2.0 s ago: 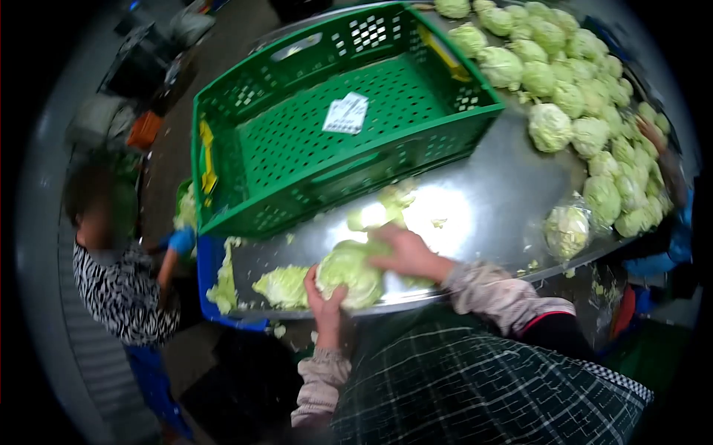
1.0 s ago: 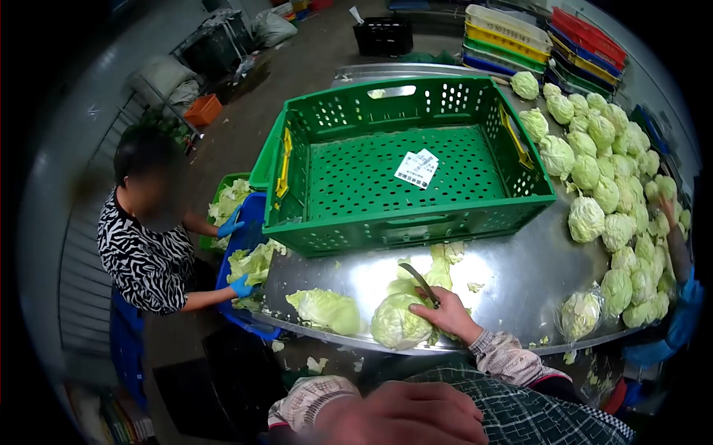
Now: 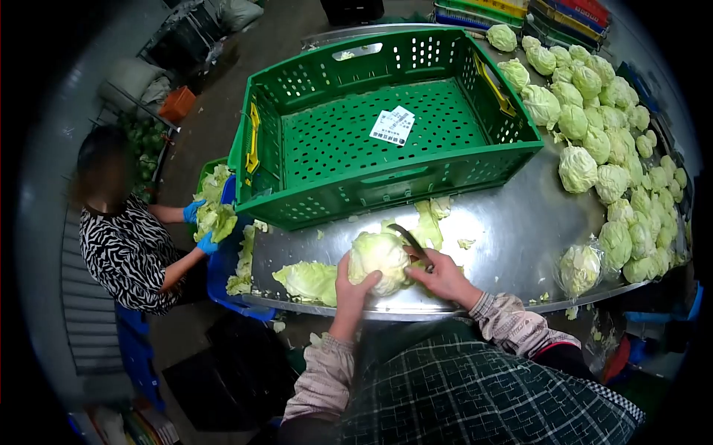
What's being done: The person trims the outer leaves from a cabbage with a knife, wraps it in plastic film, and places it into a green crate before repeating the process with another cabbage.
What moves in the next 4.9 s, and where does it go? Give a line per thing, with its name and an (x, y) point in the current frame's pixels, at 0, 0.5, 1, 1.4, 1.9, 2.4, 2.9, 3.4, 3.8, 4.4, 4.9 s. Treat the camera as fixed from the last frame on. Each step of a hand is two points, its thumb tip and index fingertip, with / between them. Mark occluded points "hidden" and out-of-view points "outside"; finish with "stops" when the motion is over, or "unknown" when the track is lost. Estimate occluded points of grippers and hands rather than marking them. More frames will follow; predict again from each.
pale green cabbage: (379, 263) (382, 253) (393, 242) (393, 247) (393, 257) (393, 258) (395, 267) (397, 256) (397, 263) (386, 276) (392, 270)
curved knife with wooden handle: (416, 246) (401, 256) (403, 241) (402, 240) (399, 239) (397, 238) (398, 237) (400, 236) (404, 243) (409, 245) (428, 261)
left hand: (384, 276)/(355, 251) (399, 269)/(352, 243) (411, 258)/(368, 231) (415, 255)/(366, 236) (408, 267)/(361, 239) (413, 275)/(377, 239) (408, 292)/(376, 258) (416, 276)/(384, 245) (412, 284)/(378, 251) (395, 298)/(364, 268) (407, 289)/(367, 255)
right hand: (407, 271)/(408, 252) (429, 271)/(416, 249) (434, 249)/(426, 237) (416, 239)/(418, 222) (426, 249)/(421, 240) (412, 257)/(411, 247) (415, 260)/(415, 244) (412, 251)/(417, 236) (419, 262)/(417, 253) (412, 260)/(415, 248) (430, 274)/(441, 272)

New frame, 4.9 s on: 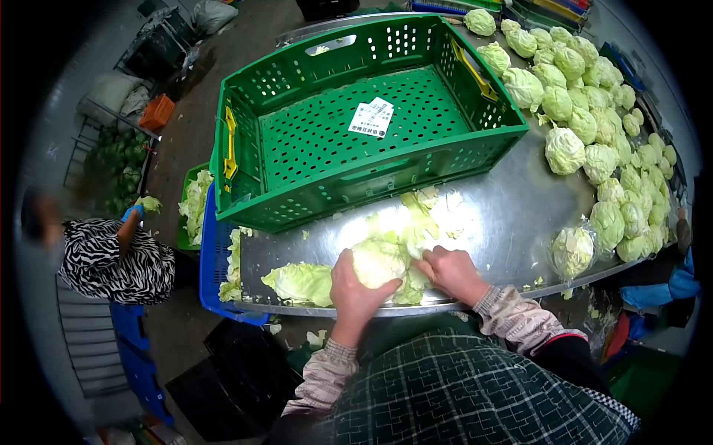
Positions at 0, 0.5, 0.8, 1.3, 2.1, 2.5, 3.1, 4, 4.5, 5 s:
pale green cabbage: (377, 265) (374, 260) (380, 261) (374, 277) (363, 275) (360, 280) (335, 266) (332, 263) (323, 256) (307, 264)
curved knife with wooden handle: (414, 253) (409, 246) (404, 233) (395, 212) (374, 225) (374, 231) (362, 222) (334, 202) (344, 223) (380, 222)
left hand: (395, 283)/(351, 251) (394, 276)/(350, 245) (399, 281)/(356, 248) (381, 300)/(352, 257) (367, 285)/(347, 252) (366, 282)/(344, 253) (307, 263)/(322, 254) (298, 288)/(305, 246) (288, 281)/(295, 244) (278, 297)/(274, 258)
right hand: (418, 265)/(429, 263) (416, 259)/(421, 257) (397, 260)/(406, 246) (389, 236)/(392, 228) (378, 250)/(377, 249) (375, 247)/(379, 231) (421, 248)/(425, 241) (351, 255)/(357, 219) (351, 270)/(355, 218) (375, 249)/(383, 245)

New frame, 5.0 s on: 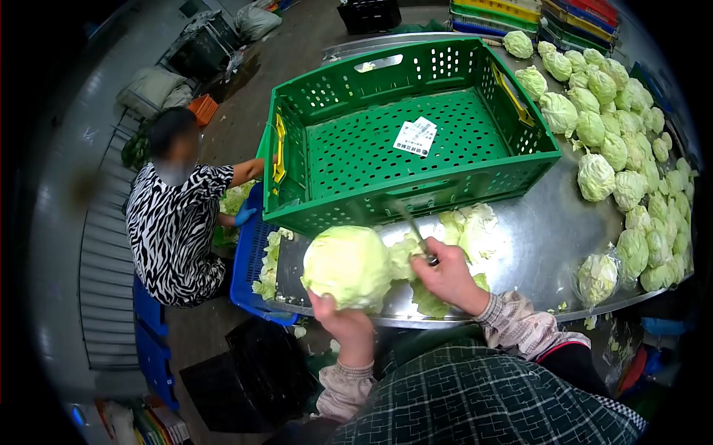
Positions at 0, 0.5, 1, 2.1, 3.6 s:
pale green cabbage: (348, 268) (368, 269) (407, 280) (389, 286) (389, 286)
curved knife with wooden handle: (419, 236) (419, 231) (455, 162) (389, 142) (403, 137)
left hand: (319, 294)/(318, 260) (313, 279)/(347, 248) (403, 278)/(379, 262) (431, 231)/(425, 218) (400, 214)/(420, 216)
right hand: (412, 260)/(420, 257) (399, 271)/(398, 251) (456, 126)/(435, 129) (386, 103)/(371, 98) (400, 107)/(392, 103)

